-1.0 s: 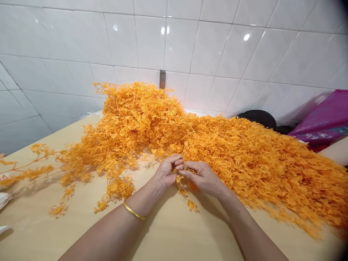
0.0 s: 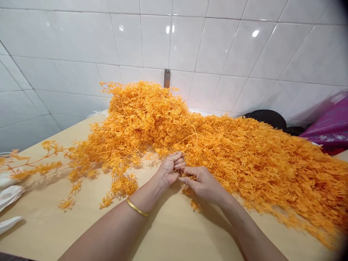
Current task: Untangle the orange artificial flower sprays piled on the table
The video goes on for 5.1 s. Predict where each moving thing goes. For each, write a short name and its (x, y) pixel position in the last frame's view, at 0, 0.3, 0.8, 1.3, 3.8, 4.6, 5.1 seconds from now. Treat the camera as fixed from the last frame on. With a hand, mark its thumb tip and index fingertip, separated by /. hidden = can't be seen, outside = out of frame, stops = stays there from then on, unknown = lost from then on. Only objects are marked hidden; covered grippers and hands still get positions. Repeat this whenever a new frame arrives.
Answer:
small orange artificial flower spray: (183, 174) (186, 172) (181, 172) (184, 167) hidden hidden hidden
left hand: (183, 153)/(182, 157) (178, 149)/(180, 151) (174, 149)/(176, 155) (182, 150)/(185, 158) outside/(219, 256) (155, 120)/(154, 120) (142, 94)/(145, 92)
right hand: (182, 178)/(190, 186) (194, 175)/(198, 184) (182, 177)/(184, 184) (186, 168)/(182, 165) (182, 171)/(182, 160) (188, 164)/(187, 157) (190, 162)/(189, 156)

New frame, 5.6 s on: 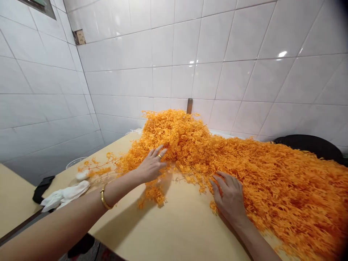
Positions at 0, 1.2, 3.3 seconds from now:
long branching orange artificial flower spray: hidden (161, 176) (193, 175)
left hand: (162, 168)/(166, 165) (163, 167)/(166, 152) unknown
right hand: (212, 183)/(212, 178) (181, 168)/(181, 173) (203, 208)/(206, 208)

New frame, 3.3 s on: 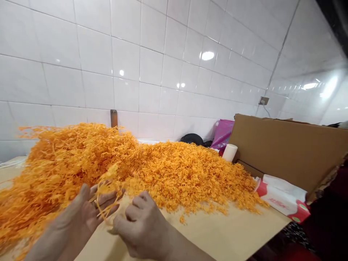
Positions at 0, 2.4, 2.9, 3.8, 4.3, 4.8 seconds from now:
long branching orange artificial flower spray: (107, 197) (121, 234) (119, 236) (114, 232) (119, 227) (132, 221)

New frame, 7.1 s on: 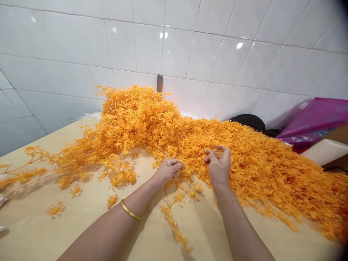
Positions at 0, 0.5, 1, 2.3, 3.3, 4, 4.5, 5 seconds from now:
long branching orange artificial flower spray: (174, 199) (175, 200) (175, 195) (180, 195) (183, 191) (178, 195) (179, 197) (174, 191)
left hand: (184, 164)/(183, 171) (188, 167)/(183, 175) (178, 157)/(179, 161) (181, 147)/(182, 145) (183, 157)/(179, 155) (182, 157)/(177, 159) (180, 154)/(173, 160) (170, 151)/(167, 155)
right hand: (214, 149)/(215, 149) (196, 152)/(196, 160) (195, 152)/(193, 151) (177, 163)/(176, 162) (181, 160)/(183, 161) (181, 160)/(184, 167) (212, 149)/(208, 157) (181, 163)/(186, 168)

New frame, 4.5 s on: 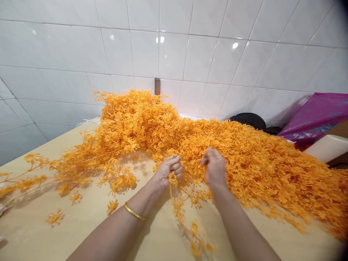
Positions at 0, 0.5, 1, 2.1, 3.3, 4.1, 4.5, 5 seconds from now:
long branching orange artificial flower spray: (179, 200) (174, 194) (191, 190) (187, 189) (183, 176) (178, 143) (189, 141) (197, 131)
left hand: (179, 156)/(172, 162) (169, 153)/(167, 157) (181, 157)/(183, 157) (184, 161)/(180, 166) (183, 145)/(181, 149) (183, 113)/(182, 123) (189, 120)/(188, 130) (192, 118)/(199, 130)
right hand: (211, 149)/(208, 158) (180, 165)/(186, 169) (191, 156)/(194, 164) (195, 156)/(194, 155) (212, 150)/(212, 154) (187, 128)/(185, 133) (221, 114)/(216, 123) (217, 115)/(215, 119)

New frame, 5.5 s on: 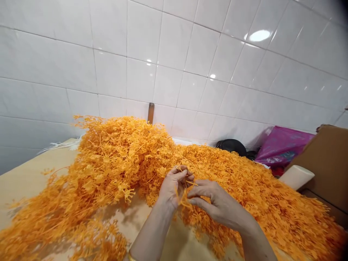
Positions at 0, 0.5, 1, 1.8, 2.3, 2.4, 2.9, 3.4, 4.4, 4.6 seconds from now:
long branching orange artificial flower spray: (182, 190) (186, 207) (186, 201) (185, 203) (185, 210) (184, 211) (174, 216) (176, 217) (173, 212) (174, 212)
left hand: (190, 172)/(186, 169) (195, 169)/(200, 179) (202, 179)/(201, 189) (202, 178)/(198, 185) (207, 177)/(202, 184) (206, 177)/(203, 183) (187, 169)/(187, 174) (185, 167)/(186, 167) (190, 174)/(180, 180) (188, 171)/(180, 177)
right hand: (191, 197)/(186, 205) (236, 166)/(230, 169) (211, 168)/(209, 174) (224, 165)/(220, 172) (234, 166)/(229, 171) (238, 167)/(233, 172) (278, 165)/(274, 161) (229, 166)/(220, 162) (246, 157)/(240, 165) (229, 160)/(226, 167)

